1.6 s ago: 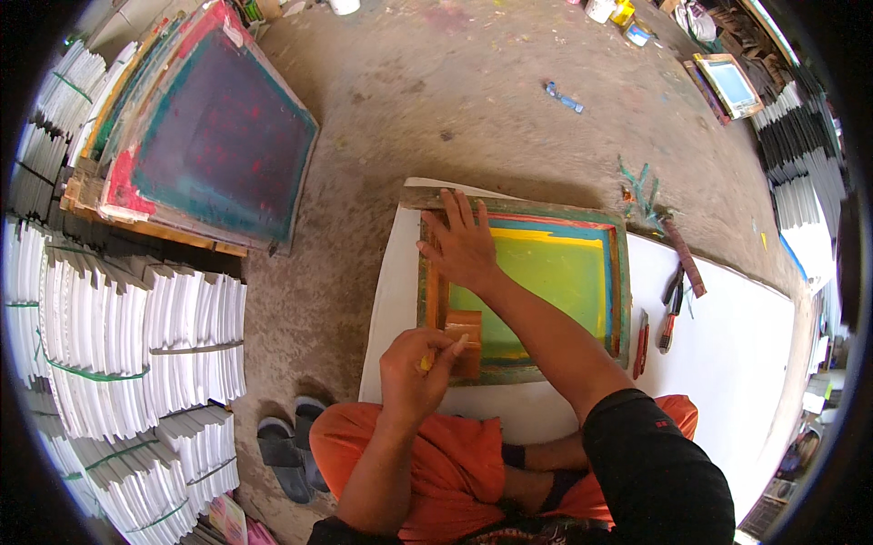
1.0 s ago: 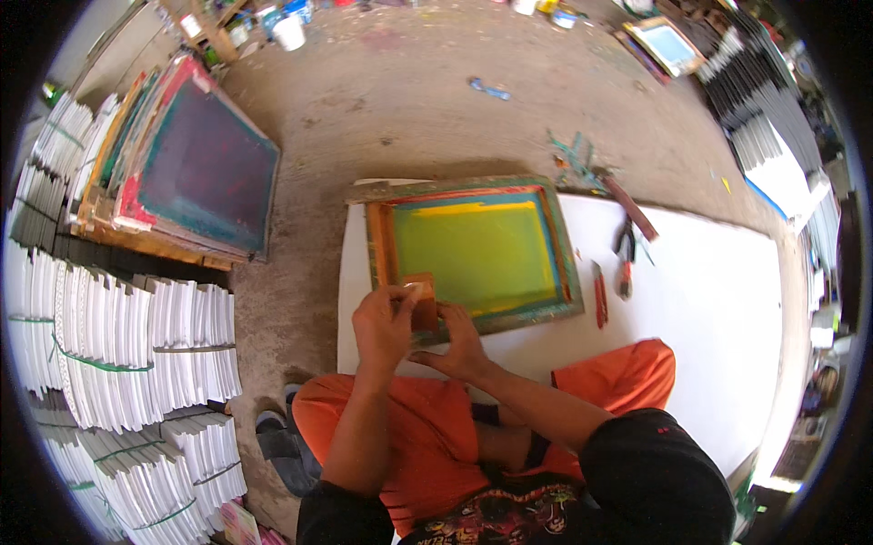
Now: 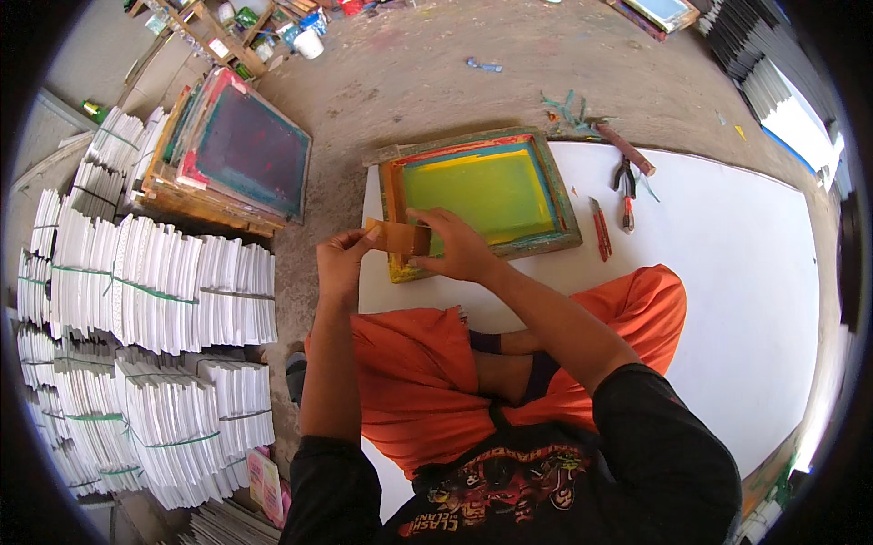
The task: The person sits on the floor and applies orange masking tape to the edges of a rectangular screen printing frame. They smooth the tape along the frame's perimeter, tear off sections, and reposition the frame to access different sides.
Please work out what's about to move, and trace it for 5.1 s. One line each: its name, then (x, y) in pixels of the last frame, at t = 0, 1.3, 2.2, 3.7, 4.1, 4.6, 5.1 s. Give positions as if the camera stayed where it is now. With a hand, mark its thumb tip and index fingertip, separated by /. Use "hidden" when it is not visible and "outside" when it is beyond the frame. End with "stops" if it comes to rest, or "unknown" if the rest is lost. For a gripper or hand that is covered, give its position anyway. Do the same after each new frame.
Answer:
roll of orange-brown tape: (415, 241) (409, 248) (473, 219) (568, 276) (591, 227) (598, 242) (603, 262)
left hand: (373, 232)/(371, 236) (350, 249)/(351, 253) (419, 227)/(419, 231) (391, 253)/(389, 259) (390, 248)/(388, 252) (385, 261)/(381, 267) (386, 266)/(380, 274)
right hand: (417, 265)/(414, 215) (420, 287)/(411, 251) (469, 247)/(462, 207) (573, 269)/(574, 254) (581, 246)/(583, 221) (592, 262)/(592, 234) (583, 256)/(589, 248)

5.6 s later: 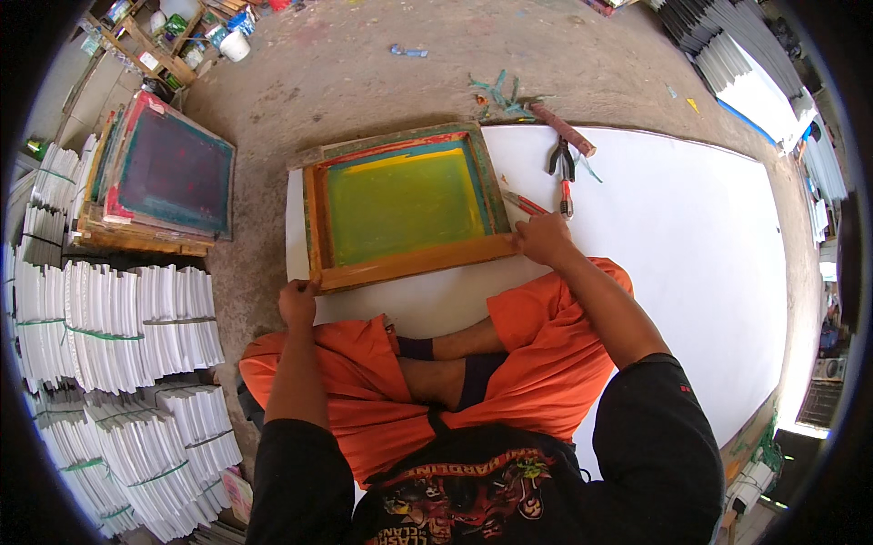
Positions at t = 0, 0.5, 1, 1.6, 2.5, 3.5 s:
roll of orange-brown tape: (546, 245) (553, 239) (561, 232) hidden hidden (535, 237)
left hand: (317, 277)/(309, 286) (320, 279)/(314, 288) (323, 277)/(313, 287) (325, 277)/(317, 288) (314, 277)/(311, 285) (322, 311)/(315, 311)
right hand: (510, 239)/(528, 235) (511, 237)/(531, 235) (512, 238)/(529, 225) (515, 239)/(537, 234) (515, 239)/(539, 236) (336, 272)/(329, 253)

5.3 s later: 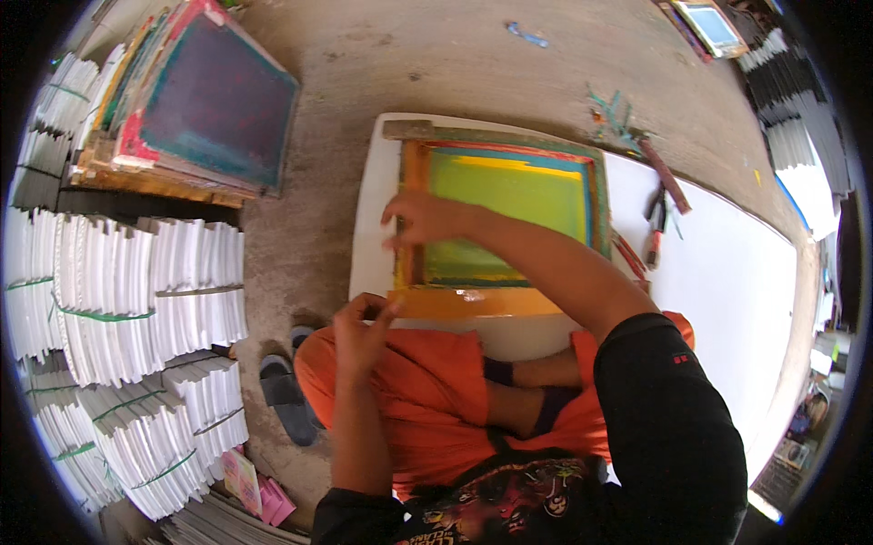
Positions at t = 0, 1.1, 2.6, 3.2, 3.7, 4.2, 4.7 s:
red utility knife: (629, 256) (629, 256) (629, 256) (621, 245) (618, 233) (614, 303) (607, 300)
left hand: (394, 302)/(386, 308) (394, 278)/(383, 284) (402, 277)/(378, 285) (398, 275)/(379, 286) (401, 274)/(385, 284) stops
right hand: (392, 254)/(392, 227) (619, 293)/(614, 279) (614, 294)/(602, 279) (610, 258)/(608, 240) (614, 234)/(621, 229) (609, 304)/(609, 283) (604, 305)/(603, 281)

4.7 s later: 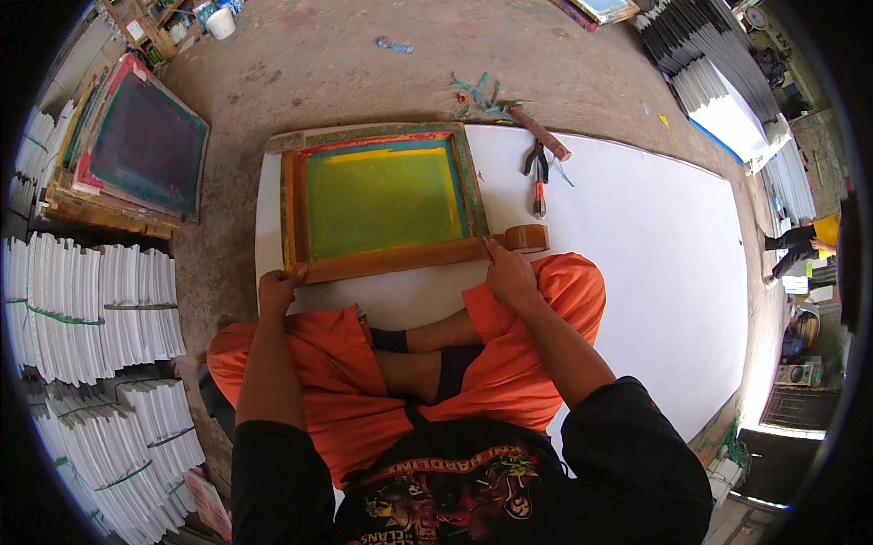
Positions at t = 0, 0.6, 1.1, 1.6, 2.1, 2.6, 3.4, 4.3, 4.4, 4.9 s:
red utility knife: (488, 251) (488, 253) (499, 220) (478, 190) (489, 244) (487, 244) (486, 254) (492, 248) stops
right hand: (497, 262)/(492, 241) (493, 265)/(491, 256) (499, 228)/(504, 230) (474, 186)/(479, 199) (493, 248)/(493, 240) (491, 256)/(493, 241) (489, 265)/(491, 265) (490, 284)/(495, 285) (490, 286)/(495, 285) (496, 236)/(504, 243)

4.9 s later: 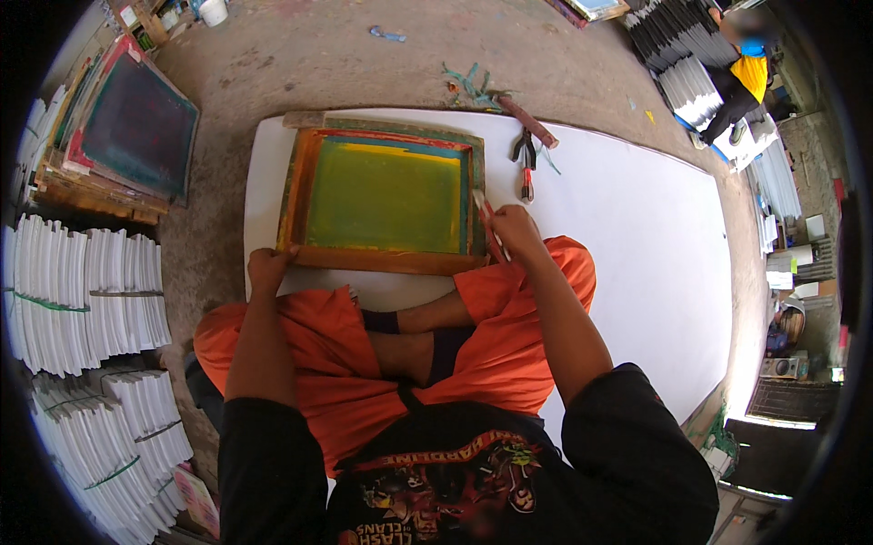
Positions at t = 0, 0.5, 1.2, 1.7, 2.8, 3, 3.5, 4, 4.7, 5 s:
roll of orange-brown tape: (521, 217) (521, 217) (521, 217) (521, 217) (555, 211) (562, 217) stops
red utility knife: (490, 226) (471, 180) (484, 242) (482, 243) (562, 211) (568, 224) (508, 187) stops
cut strip of orange-brown tape: hidden hidden hidden hidden (378, 243) (380, 243) (375, 243) (372, 239) (375, 189) (376, 196)
left hand: (296, 247)/(282, 266) (296, 245)/(284, 265) (295, 243)/(286, 263) (295, 244)/(285, 264) (291, 245)/(280, 265) (288, 248)/(279, 265) (281, 251)/(276, 260) (290, 239)/(283, 248) (271, 203)/(269, 206) (268, 209)/(266, 210)
right hand: (488, 219)/(495, 227) (466, 172)/(472, 179) (490, 252)/(490, 252) (488, 253)/(487, 255) (557, 234)/(560, 210) (563, 238)/(567, 221) (505, 191)/(513, 182) (460, 231)/(459, 218) (478, 179)/(479, 179) (480, 187)/(484, 180)

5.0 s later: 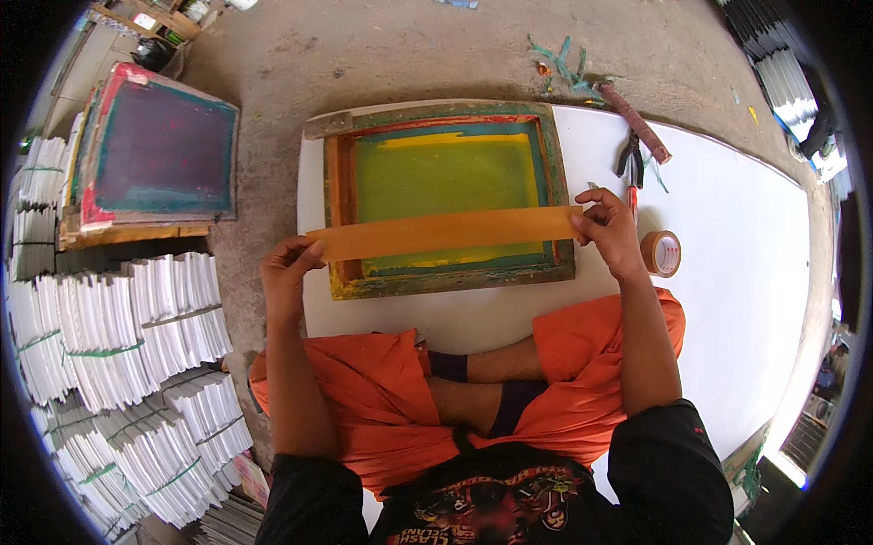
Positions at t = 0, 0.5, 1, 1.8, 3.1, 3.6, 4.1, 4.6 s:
cut strip of orange-brown tape: (446, 229) (438, 220) (295, 217) (270, 271) (292, 265) (297, 263) stops
left hand: (316, 243)/(316, 240) (300, 231)/(303, 229) (159, 276)/(158, 277) (178, 310)/(176, 302) (219, 289)/(222, 287) (233, 286)/(231, 280) (251, 286)/(247, 281) (252, 287)/(249, 283)
right hand: (575, 218)/(580, 207) (565, 217)/(573, 199) (493, 242)/(490, 232) (480, 269)/(476, 260) (494, 224)/(481, 191) (471, 204)/(466, 158) (451, 186)/(457, 178) (560, 140)/(559, 132)

